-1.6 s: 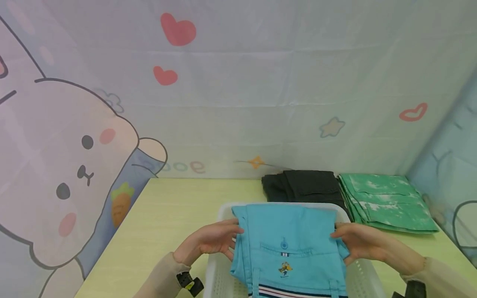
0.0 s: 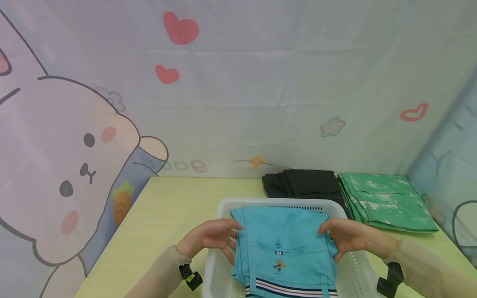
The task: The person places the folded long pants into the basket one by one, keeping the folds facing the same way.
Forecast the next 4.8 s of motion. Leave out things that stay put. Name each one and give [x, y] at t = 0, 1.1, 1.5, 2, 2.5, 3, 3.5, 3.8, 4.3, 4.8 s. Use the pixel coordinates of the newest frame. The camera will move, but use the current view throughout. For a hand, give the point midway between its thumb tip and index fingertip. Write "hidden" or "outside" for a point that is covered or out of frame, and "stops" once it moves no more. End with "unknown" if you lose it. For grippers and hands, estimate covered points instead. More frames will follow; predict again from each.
left hand: [243, 222] [236, 215] [241, 210] [247, 209] [257, 223] [256, 242] [250, 253] [249, 255] unknown
right hand: [310, 226] [322, 216] [319, 211] [314, 212] [304, 222] [300, 244] [306, 256] [309, 259] unknown

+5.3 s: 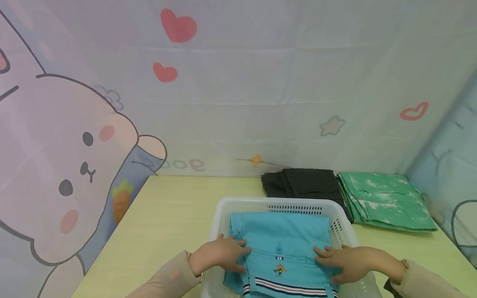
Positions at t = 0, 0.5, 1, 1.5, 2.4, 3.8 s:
right hand: [314, 263] [313, 249] [312, 229] [315, 213] [332, 198] [336, 197]

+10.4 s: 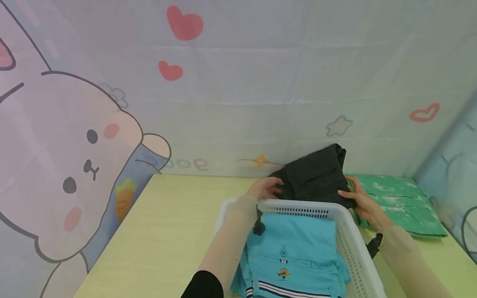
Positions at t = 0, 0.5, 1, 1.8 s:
folded black jeans: [315, 178] [316, 174] [317, 168] [319, 160]
left hand: [276, 181] [280, 179] [279, 174] [284, 171]
right hand: [332, 181] [333, 179] [335, 173] [338, 161]

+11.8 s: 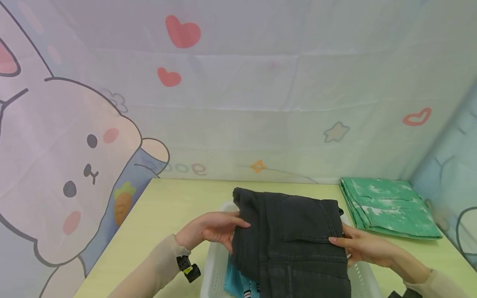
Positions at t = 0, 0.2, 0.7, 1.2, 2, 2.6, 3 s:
left hand: [250, 215] [248, 218] [245, 221] [246, 223] [243, 232] [241, 219] [241, 221]
right hand: [325, 222] [324, 224] [322, 226] [322, 229] [320, 236] [325, 228] [325, 232]

